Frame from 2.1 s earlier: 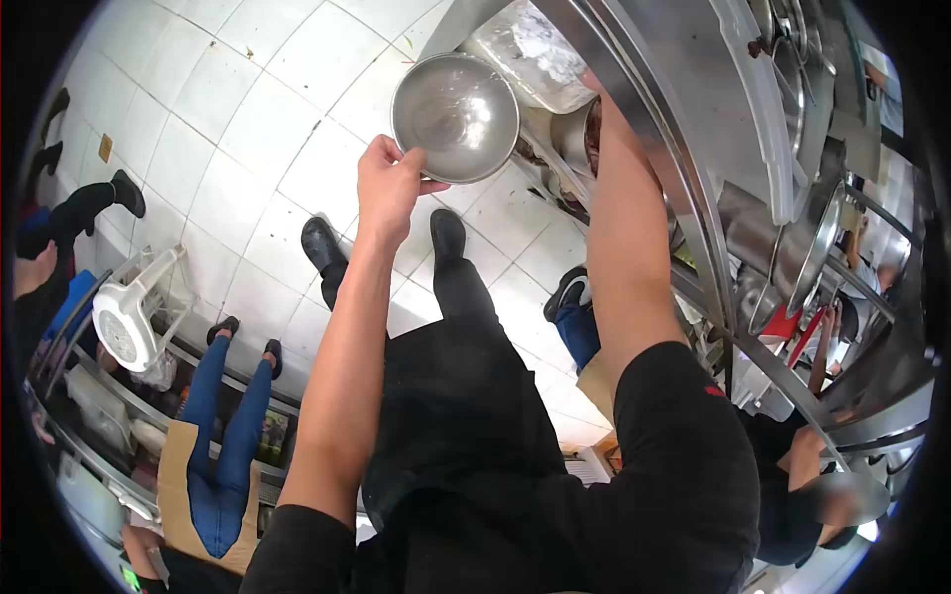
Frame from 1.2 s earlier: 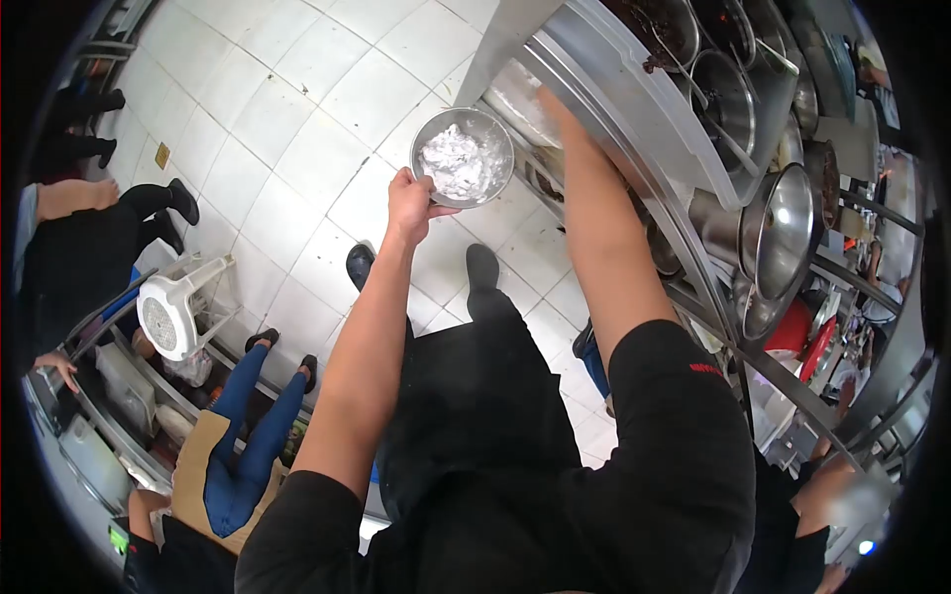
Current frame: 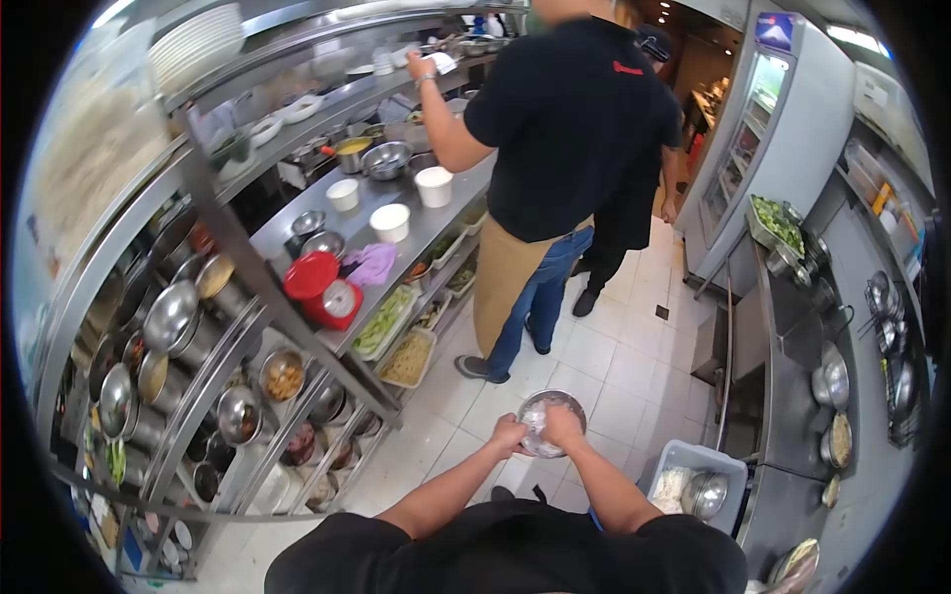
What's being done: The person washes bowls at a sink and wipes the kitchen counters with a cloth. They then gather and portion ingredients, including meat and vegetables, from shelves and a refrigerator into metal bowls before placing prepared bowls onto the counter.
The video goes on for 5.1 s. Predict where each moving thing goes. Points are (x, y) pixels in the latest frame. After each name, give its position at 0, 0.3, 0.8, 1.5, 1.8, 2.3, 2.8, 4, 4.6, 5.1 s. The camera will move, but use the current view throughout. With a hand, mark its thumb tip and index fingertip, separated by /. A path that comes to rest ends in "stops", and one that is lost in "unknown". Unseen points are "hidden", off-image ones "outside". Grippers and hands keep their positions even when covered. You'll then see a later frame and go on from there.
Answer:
steel mixing bowl: (551, 423) (627, 374) (673, 310) (630, 212) (615, 172) (554, 142) (501, 143) hidden hidden hidden
flour-coated food pieces: (541, 426) (622, 369) (675, 294) (626, 211) (607, 184) (545, 154) (496, 156) hidden hidden hidden
left hand: (527, 424)/(525, 419) (607, 375)/(605, 372) (659, 304)/(657, 304) (621, 213)/(617, 213) (607, 174)/(606, 175) (552, 146)/(547, 149) (502, 149)/(497, 153) (458, 99)/(456, 100) (448, 109)/(444, 110) (442, 112)/(439, 114)
right hand: (545, 428)/(544, 409) (625, 386)/(626, 366) (677, 313)/(676, 308) (633, 213)/(628, 209) (611, 184)/(605, 177) (560, 151)/(546, 148) (505, 146)/(495, 145) (524, 91)/(521, 89) (540, 100)/(538, 100) (536, 103)/(534, 103)

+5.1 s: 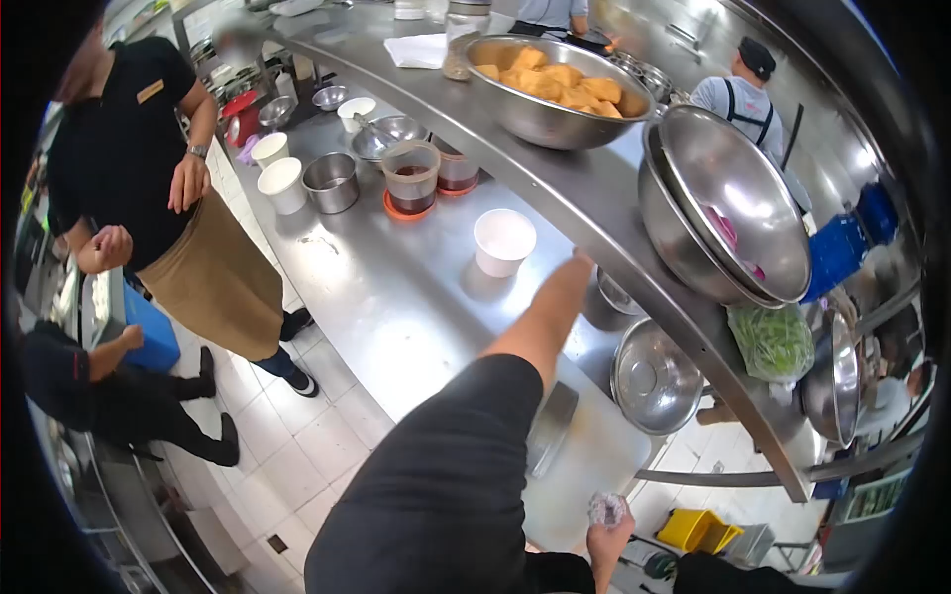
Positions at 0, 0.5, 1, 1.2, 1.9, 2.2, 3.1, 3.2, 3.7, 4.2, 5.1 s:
steel mixing bowl: hidden (477, 360) (243, 538) (199, 549) (111, 497) (93, 470) (96, 510) (104, 523) (108, 534) stops
sauce-stained steel bowl: (618, 293) (446, 385) (224, 543) (187, 549) (113, 502) (100, 510) (131, 535) stops
left hand: (605, 249)/(603, 246) (428, 351)/(423, 332) (230, 552)/(223, 552) (193, 565)/(187, 563) (110, 516)/(106, 510) (99, 515)/(100, 515) (117, 537)/(123, 540) (106, 532)/(113, 534) unknown
right hand: (597, 511)/(599, 503) (554, 490)/(551, 484) (262, 515)/(261, 508) (199, 529)/(201, 527) (97, 470)/(98, 468) (95, 459)/(94, 451) (91, 497)/(90, 493) (98, 506)/(97, 503) (116, 538)/(119, 539) (116, 539)/(120, 539) unknown

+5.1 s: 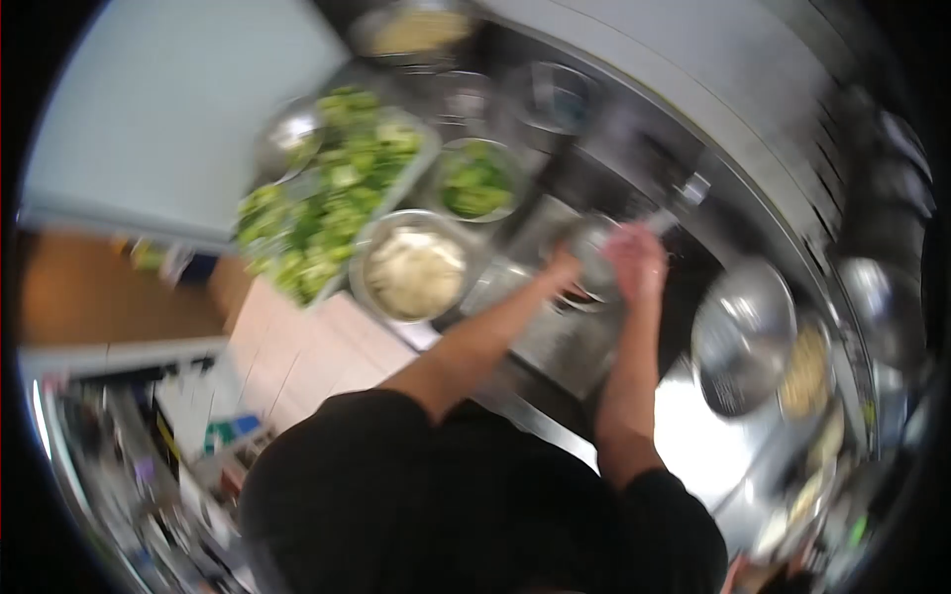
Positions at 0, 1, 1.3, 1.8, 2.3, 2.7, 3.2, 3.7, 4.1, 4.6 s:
steel mixing bowl: (597, 255) (630, 284) (545, 320) (448, 401) (255, 363) (243, 317) (234, 316) (231, 331) (234, 372) (253, 477)
broccoli florets: hidden hidden hidden hidden (274, 242) (248, 326) (239, 319) (234, 329) (240, 375) (258, 478)
left hand: (582, 265)/(568, 239) (603, 270)/(606, 261) (536, 335)/(565, 323) (434, 408)/(437, 391) (253, 392)/(240, 368) (236, 346)/(234, 321) (228, 345)/(226, 325) (230, 361)/(223, 343) (234, 394)/(228, 379) (252, 516)/(258, 506)
right hand: (639, 234)/(620, 231) (688, 220)/(682, 217) (676, 193)/(662, 196) (290, 261)/(274, 234) (275, 260)/(272, 228) (230, 205)/(224, 205) (237, 214)/(233, 210) (234, 234)/(228, 231) (196, 357)/(189, 345) (238, 466)/(238, 462)

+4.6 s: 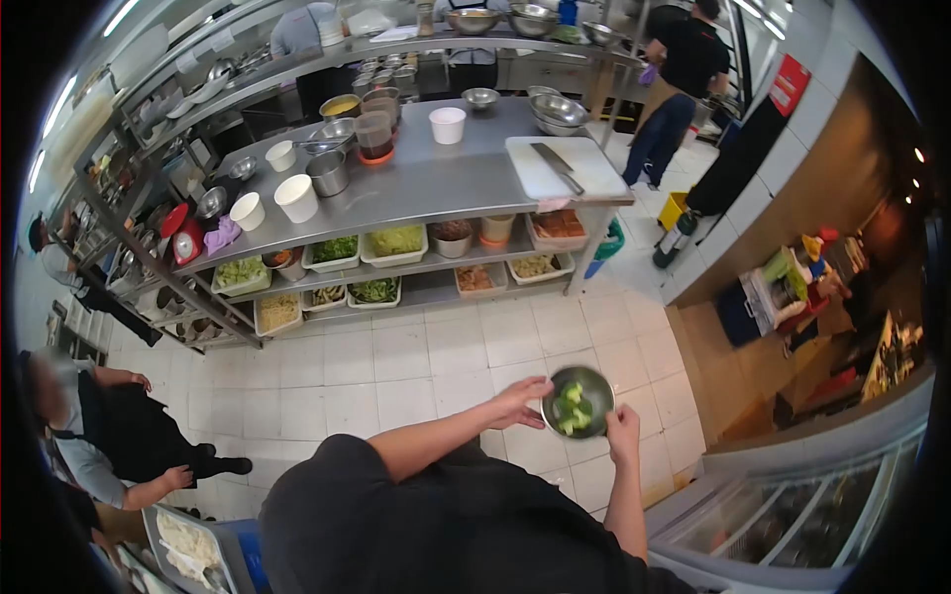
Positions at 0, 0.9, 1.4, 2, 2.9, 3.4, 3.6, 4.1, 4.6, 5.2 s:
steel mixing bowl: (578, 402) (508, 115) stops
purple cloth: (221, 235) (221, 235) (221, 235) (211, 237) (269, 255) (425, 157) (428, 176) stops
shiny steel bowl: hidden hidden hidden (243, 332) (288, 253) (379, 193) (386, 188) stops
broccoli florets: (574, 408) (507, 118) stops
left hand: (548, 390)/(548, 384) (387, 321)/(384, 330) (353, 261)/(355, 272) (230, 337)/(234, 332) (258, 237)/(268, 240) (344, 183)/(346, 189) (287, 160)/(292, 157) (223, 173)/(222, 172) (261, 159)/(261, 156) (261, 146)/(263, 153)
right hand: (608, 410)/(612, 419) (482, 121)/(481, 124) (451, 83)/(452, 84) (212, 234)/(211, 226) (264, 256)/(265, 249) (418, 160)/(423, 158) (423, 180)/(433, 176) (387, 171)/(398, 166) (270, 154)/(273, 148) (308, 178)/(313, 174)

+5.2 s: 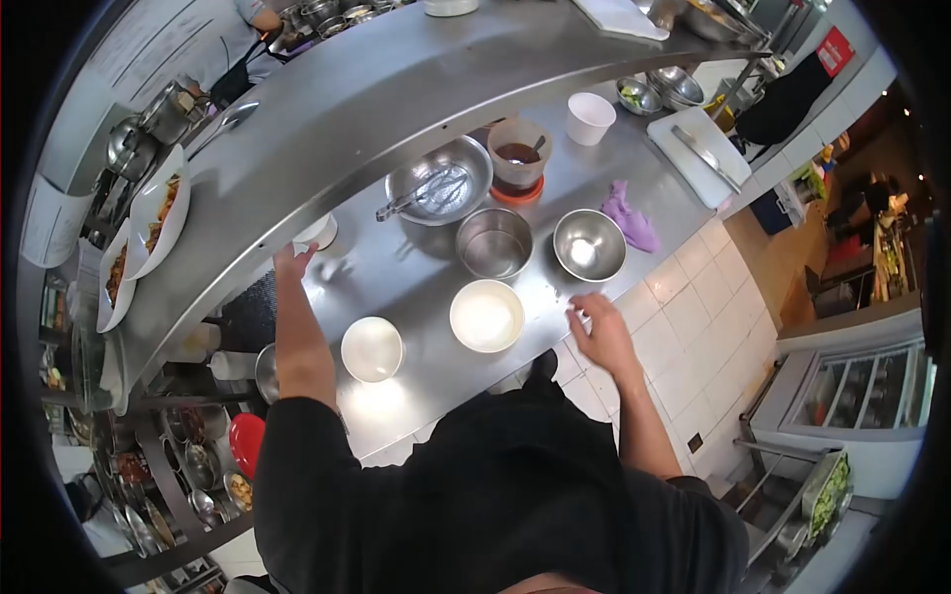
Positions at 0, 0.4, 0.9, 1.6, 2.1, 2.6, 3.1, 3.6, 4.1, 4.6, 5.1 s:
purple cloth: (630, 218) (623, 212) (624, 210) (580, 233) (606, 333) (608, 295) (581, 396) (564, 327) (561, 258) (546, 353) (512, 359)
shiny steel bowl: (588, 245) (588, 245) (588, 245) (598, 267) (580, 222) (580, 222) (580, 222) (580, 222) (578, 267) (547, 337) (514, 395)
large white paper tub: (486, 316) (486, 316) (593, 223) (623, 175) stops
white paper tub: (371, 349) (371, 349) (371, 349) (371, 349) (371, 349) (371, 349) (374, 352) (416, 312) stops
straight-sided steel pot: (493, 244) (493, 244) (493, 244) (493, 244) (493, 244) (494, 279) (481, 247) stops
left hand: (288, 230)/(292, 238) (451, 313)/(441, 298) (576, 228)/(561, 208) (571, 274)/(560, 262) (534, 268)/(531, 276) (507, 306)/(500, 308) (382, 372)/(379, 377) (507, 288)/(504, 297) (567, 281)/(558, 275) (517, 350)/(508, 334) (492, 412)/(487, 403)
right hand: (573, 318)/(575, 306) (634, 223)/(630, 207) (638, 233)/(635, 213) (595, 259)/(589, 239) (623, 330)/(609, 330) (634, 303)/(622, 298) (586, 380)/(575, 384) (593, 330)/(581, 328) (575, 283)/(565, 277) (565, 342)/(553, 340) (526, 387)/(518, 382)

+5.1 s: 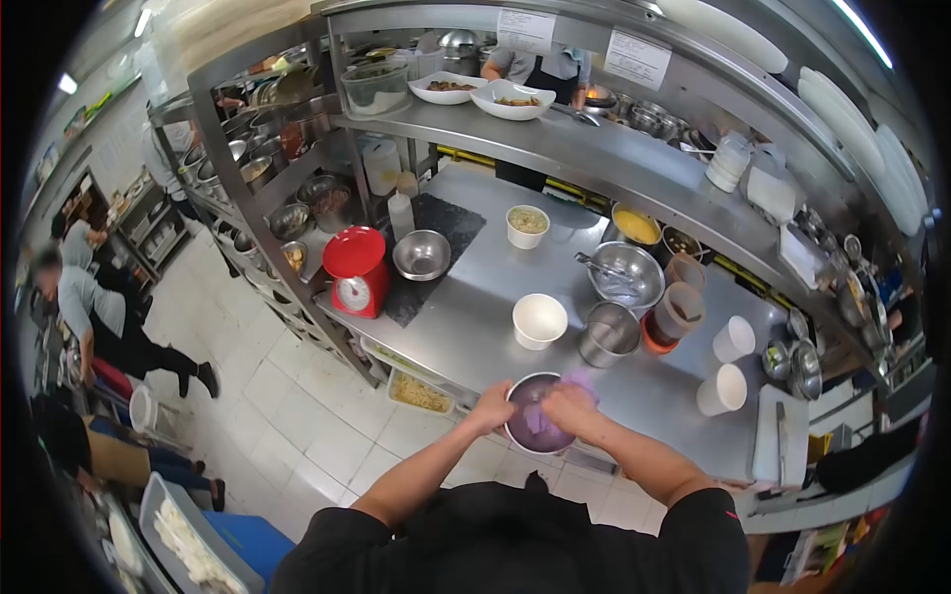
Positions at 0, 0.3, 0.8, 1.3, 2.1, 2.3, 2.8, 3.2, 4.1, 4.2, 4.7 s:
purple cloth: (562, 398) (486, 466) (612, 396) (621, 394) (621, 394) (621, 394) (581, 396) (436, 387) (439, 333) stops
shiny steel bowl: (541, 413) (487, 429) (449, 364) (379, 352) (431, 380) (447, 382) (450, 381) (429, 376) (260, 355) (252, 349) (267, 328)
steel bowl with red food: hidden hidden hidden hidden hidden hidden hidden hidden (292, 302) (297, 307) (269, 297)
left hand: (515, 409)/(518, 401) (463, 407)/(467, 402) (427, 388)/(428, 381) (306, 365)/(318, 371) (396, 383)/(399, 387) (417, 384)/(413, 380) (421, 391)/(411, 386) (401, 390)/(391, 387) (255, 367)/(250, 370) (247, 359)/(243, 358) (259, 335)/(267, 325)
right hand: (547, 425)/(544, 419) (490, 454)/(485, 445) (607, 391)/(609, 386) (410, 322)/(384, 340) (483, 363)/(442, 359) (505, 370)/(488, 372) (567, 400)/(575, 394) (413, 401)/(416, 381) (287, 323)/(289, 319) (302, 313)/(308, 306) (273, 312)/(277, 308)

